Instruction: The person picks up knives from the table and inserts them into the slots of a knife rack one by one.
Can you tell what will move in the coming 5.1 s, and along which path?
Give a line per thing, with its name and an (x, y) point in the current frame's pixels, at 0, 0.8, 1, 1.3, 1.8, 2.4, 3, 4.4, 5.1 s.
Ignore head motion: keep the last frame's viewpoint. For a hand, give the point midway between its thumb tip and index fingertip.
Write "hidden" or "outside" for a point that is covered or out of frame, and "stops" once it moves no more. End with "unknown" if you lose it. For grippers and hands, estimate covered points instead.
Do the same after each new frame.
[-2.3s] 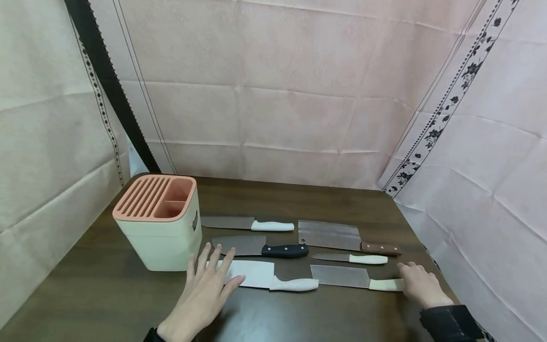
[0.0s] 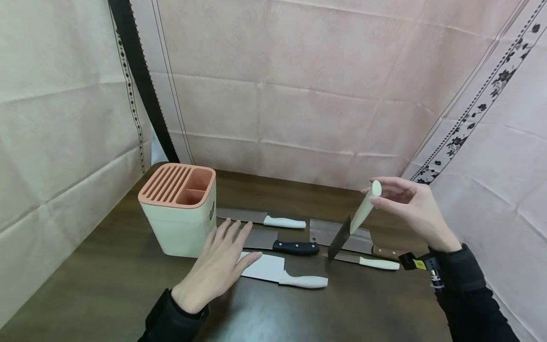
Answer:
nakiri knife with pale green handle: (350, 227) (323, 220) (318, 218) (313, 216) (305, 215) (291, 213) (282, 210) (269, 202) (257, 186)
right hand: (371, 193) (341, 181) (334, 180) (327, 178) (317, 175) (302, 176) (292, 173) (277, 166) (287, 182)

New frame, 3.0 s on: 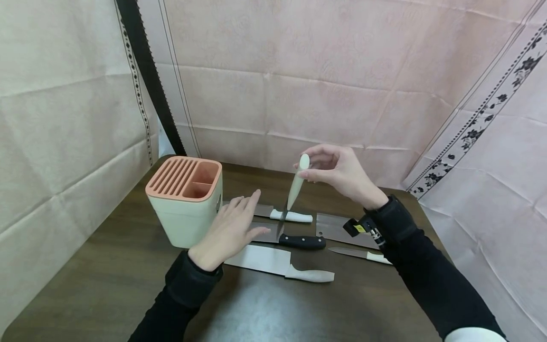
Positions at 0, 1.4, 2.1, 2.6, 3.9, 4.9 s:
nakiri knife with pale green handle: (289, 206) (275, 198) (264, 181) (253, 168) (232, 131) (194, 104)
left hand: (262, 211) (280, 192) (269, 176) (259, 164) (237, 121) (196, 92)
right hand: (299, 168) (284, 161) (294, 177) (303, 187) (304, 191) (304, 193)

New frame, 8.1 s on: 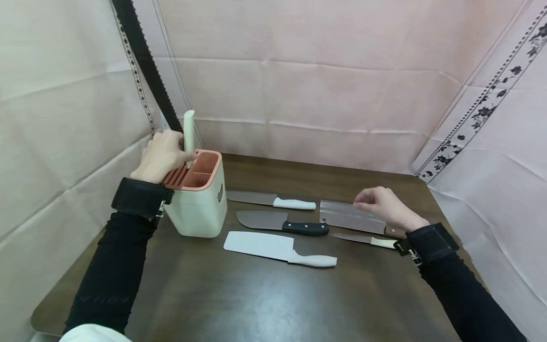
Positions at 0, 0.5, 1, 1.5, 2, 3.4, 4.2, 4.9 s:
small paring knife with pale handle: (370, 240) (370, 240) (367, 242) (364, 226) (352, 214) (324, 194) (306, 190) (296, 187)
left hand: (189, 152) (190, 152) (185, 149) (184, 148) (195, 151) (233, 164) (248, 172) (261, 180)
right hand: (354, 206) (400, 249) (399, 249) (394, 225) (370, 199) (333, 165) (313, 161) (305, 160)

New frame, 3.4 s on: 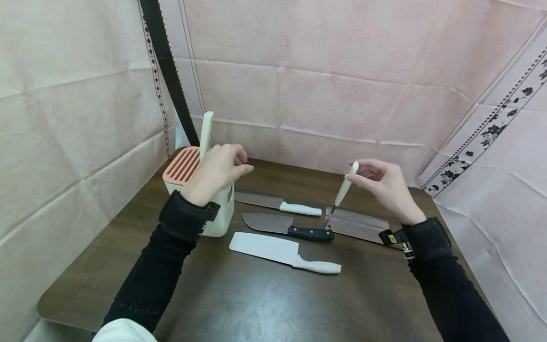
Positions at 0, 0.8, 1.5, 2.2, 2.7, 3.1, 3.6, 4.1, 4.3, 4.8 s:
small paring knife with pale handle: (338, 200) (320, 196) (311, 192) (301, 191) (298, 185) (295, 183) (273, 167) (260, 152) (255, 147) (242, 135)
left hand: (247, 166) (261, 175) (274, 183) (292, 187) (297, 186) (295, 184) (274, 166) (260, 151) (255, 146) (242, 133)
right hand: (348, 173) (327, 167) (320, 166) (308, 165) (303, 164) (304, 159) (311, 164) (312, 167) stops

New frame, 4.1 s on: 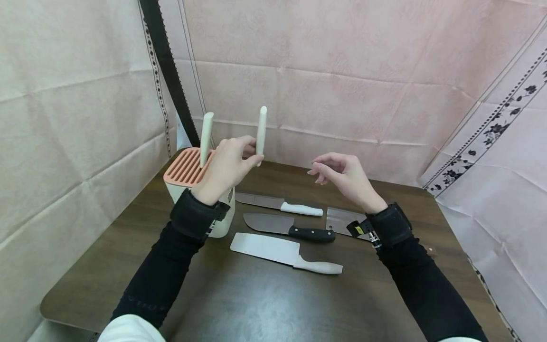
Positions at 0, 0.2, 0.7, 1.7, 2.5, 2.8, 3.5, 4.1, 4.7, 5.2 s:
small paring knife with pale handle: (260, 153) (254, 148) (242, 136) (215, 116) (190, 117) (190, 124) (194, 144) (199, 145) (192, 136) (192, 136)
cleaver with brown wooden handle: (344, 223) (344, 223) (344, 223) (344, 223) (344, 223) (344, 223) (344, 223) (344, 223) (344, 223) (394, 233)
left hand: (260, 152) (255, 147) (242, 134) (214, 112) (190, 110) (189, 120) (194, 152) (195, 156) (190, 158) (189, 158)
right hand: (312, 167) (312, 168) (312, 170) (315, 172) (316, 175) (316, 176) (321, 178) (352, 185) unknown

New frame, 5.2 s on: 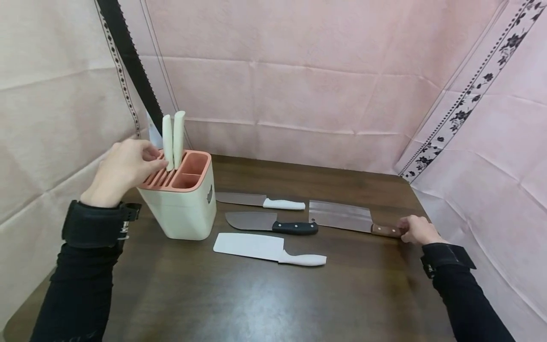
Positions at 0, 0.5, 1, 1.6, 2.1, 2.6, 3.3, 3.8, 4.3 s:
cleaver with brown wooden handle: (357, 219) (360, 211) (346, 196) (321, 180) (318, 173) (309, 170) (292, 168) (285, 166) (284, 165)
left hand: (162, 159) (164, 158) (169, 151) (192, 158) (198, 160) (202, 163) (205, 163) (210, 164) (210, 166)
right hand: (400, 235) (408, 217) (384, 179) (345, 144) (339, 132) (327, 128) (308, 124) (299, 124) (297, 124)

